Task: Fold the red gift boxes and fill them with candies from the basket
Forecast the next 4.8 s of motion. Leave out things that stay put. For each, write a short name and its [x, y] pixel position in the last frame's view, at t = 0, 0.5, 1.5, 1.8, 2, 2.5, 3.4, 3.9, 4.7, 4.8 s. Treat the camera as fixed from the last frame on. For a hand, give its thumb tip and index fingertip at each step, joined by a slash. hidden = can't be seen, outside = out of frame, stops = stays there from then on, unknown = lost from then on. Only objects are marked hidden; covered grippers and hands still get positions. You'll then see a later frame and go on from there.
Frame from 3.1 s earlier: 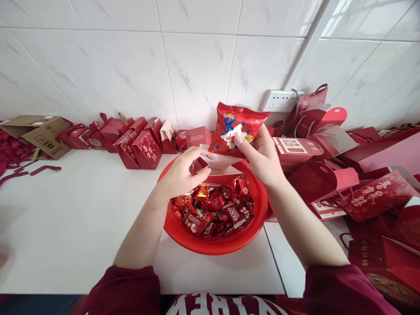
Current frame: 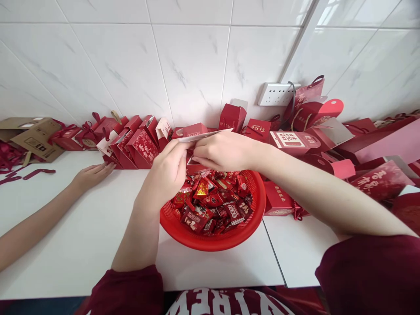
red gift box with window and white flap: [196, 153] [202, 159] [201, 153] [203, 154] [209, 162] [214, 166] [209, 168] [207, 164] [201, 160] [201, 159]
small red wrapped candy: hidden hidden hidden [238, 166] [253, 157] [232, 164] [216, 156] hidden hidden hidden
left hand: [187, 153]/[201, 147] [195, 161]/[190, 171] [189, 157]/[198, 146] [189, 160]/[197, 148] [196, 167]/[204, 155] [213, 173]/[221, 160] [205, 163]/[208, 153] [199, 156]/[202, 148] [189, 148]/[190, 144] [190, 148]/[190, 144]
right hand: [196, 160]/[208, 167] [241, 155]/[235, 159] [242, 179]/[234, 169] [243, 171]/[236, 164] [252, 162]/[253, 154] [241, 169]/[239, 163] [229, 160]/[223, 158] [231, 162]/[220, 147] [237, 196]/[228, 188] [238, 196]/[228, 187]

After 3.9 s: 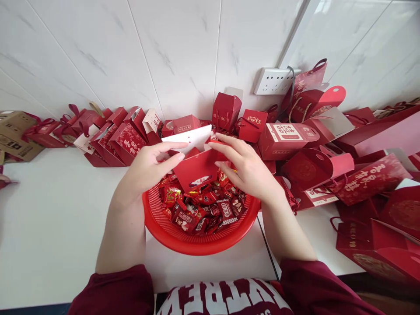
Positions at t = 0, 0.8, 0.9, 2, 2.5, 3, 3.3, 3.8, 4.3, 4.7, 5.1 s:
red gift box with window and white flap: [195, 164] [189, 158] [189, 158] [188, 160] [190, 160] [194, 164] [195, 164] stops
left hand: [185, 155]/[189, 146] [174, 146]/[176, 140] [175, 146]/[177, 141] [178, 147]/[180, 143] [181, 149]/[183, 143] [184, 157]/[187, 148] [185, 158]/[188, 149] [186, 157]/[189, 147] stops
right hand: [221, 161]/[209, 144] [230, 195]/[221, 186] [231, 195]/[222, 185] [233, 208]/[225, 197] [222, 193]/[219, 193] [220, 186]/[208, 176] [219, 188]/[213, 192] [211, 225]/[199, 227] [214, 202]/[216, 200] [230, 196]/[228, 199] [224, 193]/[214, 179]

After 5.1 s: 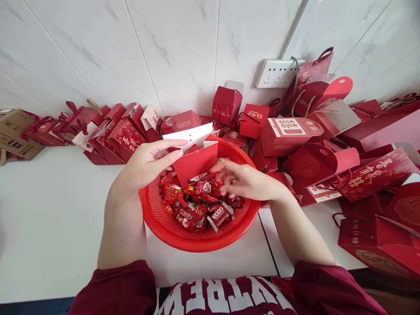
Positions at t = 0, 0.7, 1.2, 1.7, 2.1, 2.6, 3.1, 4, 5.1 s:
red gift box with window and white flap: [196, 160] [201, 180] [199, 186] [202, 181] [210, 185] [210, 167] [200, 197] [199, 155] [198, 154]
red candy packet with white and gold print: [220, 183] [254, 151] [231, 188] [238, 187] [234, 178] [229, 167] [220, 170] [235, 143] [228, 143]
left hand: [185, 152]/[189, 143] [191, 198]/[193, 196] [186, 205]/[197, 201] [195, 197]/[200, 192] [209, 203]/[219, 184] [201, 175]/[209, 157] [187, 163]/[196, 161] [191, 164]/[197, 149] [193, 163]/[198, 147]
right hand: [224, 189]/[213, 176] [259, 159]/[261, 141] [246, 192]/[235, 198] [236, 174]/[232, 182] [229, 192]/[222, 195] [251, 179]/[239, 176] [249, 172]/[229, 170] [237, 155]/[240, 132] [227, 151]/[225, 126]

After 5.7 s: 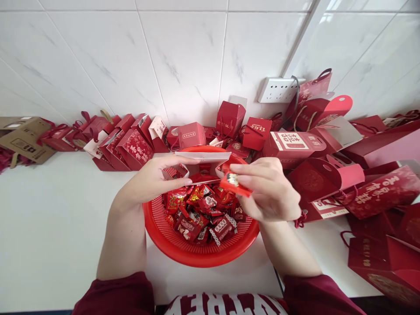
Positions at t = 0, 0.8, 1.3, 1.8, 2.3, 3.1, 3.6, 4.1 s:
red gift box with window and white flap: [202, 168] [208, 169] [216, 206] [207, 206] [207, 211] [196, 194] [130, 131] [152, 153]
red snack bag with blue and white print: hidden hidden [225, 229] [206, 226] [213, 229] [198, 213] [148, 142] hidden
left hand: [194, 180]/[202, 164] [191, 171]/[181, 135] [199, 182]/[206, 166] [195, 176]/[200, 170] [199, 195]/[192, 196] [169, 175]/[172, 173] [104, 134]/[101, 134] [145, 152]/[141, 158]
right hand: [232, 183]/[225, 178] [223, 172]/[221, 143] [226, 169]/[223, 153] [220, 175]/[213, 165] [220, 185]/[215, 185] [231, 179]/[225, 163] [252, 163]/[245, 160] [246, 166]/[238, 163]

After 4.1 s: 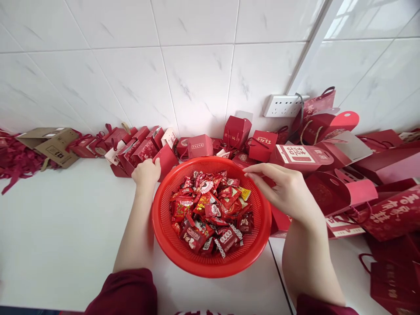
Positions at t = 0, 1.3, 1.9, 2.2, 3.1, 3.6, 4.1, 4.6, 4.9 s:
red gift box with window and white flap: [165, 161] [165, 151] [172, 151] stops
red gift box with window and white flap: [320, 155] [320, 155] [320, 155] [320, 155] [292, 141] [225, 176] [233, 191] [213, 186] [211, 184]
red gift box with cream label: [295, 157] [295, 157] [295, 157] [295, 157] [272, 167] [274, 174] [276, 180] stops
left hand: [159, 160]/[155, 165] [165, 163]/[160, 162] [181, 174]/[177, 169] [187, 176]/[183, 171] [186, 177]/[184, 173] [195, 169]/[198, 153] [210, 194]/[216, 192] [197, 188]/[194, 183] [195, 188]/[202, 185]
right hand: [252, 176]/[245, 173] [247, 177]/[240, 175] [381, 158]/[378, 147] [311, 187]/[304, 185] [293, 152]/[283, 151] [258, 155]/[254, 157] [228, 177]/[227, 161] [229, 188]/[219, 178] [231, 180]/[223, 178]

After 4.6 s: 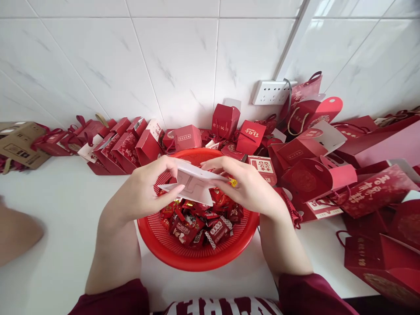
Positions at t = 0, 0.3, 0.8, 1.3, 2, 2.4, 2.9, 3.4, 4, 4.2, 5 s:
red gift box with window and white flap: [194, 183] [191, 180] [203, 170] [199, 163] [174, 154] [178, 163] [178, 165] [180, 164] [173, 158] [174, 161] [171, 165]
left hand: [180, 184]/[176, 179] [178, 186]/[185, 181] [195, 184]/[197, 183] [179, 168]/[185, 155] [157, 152]/[161, 146] [165, 158]/[168, 151] [165, 160]/[168, 155] [167, 159]/[170, 154] [159, 156]/[165, 146] [164, 161]/[168, 150] [168, 168]/[171, 155]
right hand: [214, 183]/[202, 172] [215, 174]/[208, 173] [215, 170]/[206, 160] [220, 174]/[203, 164] [228, 166]/[222, 167] [210, 243]/[217, 252] [219, 197]/[220, 207] [225, 185]/[225, 192] [210, 206]/[207, 206] [203, 216]/[202, 215] [212, 232]/[209, 230]

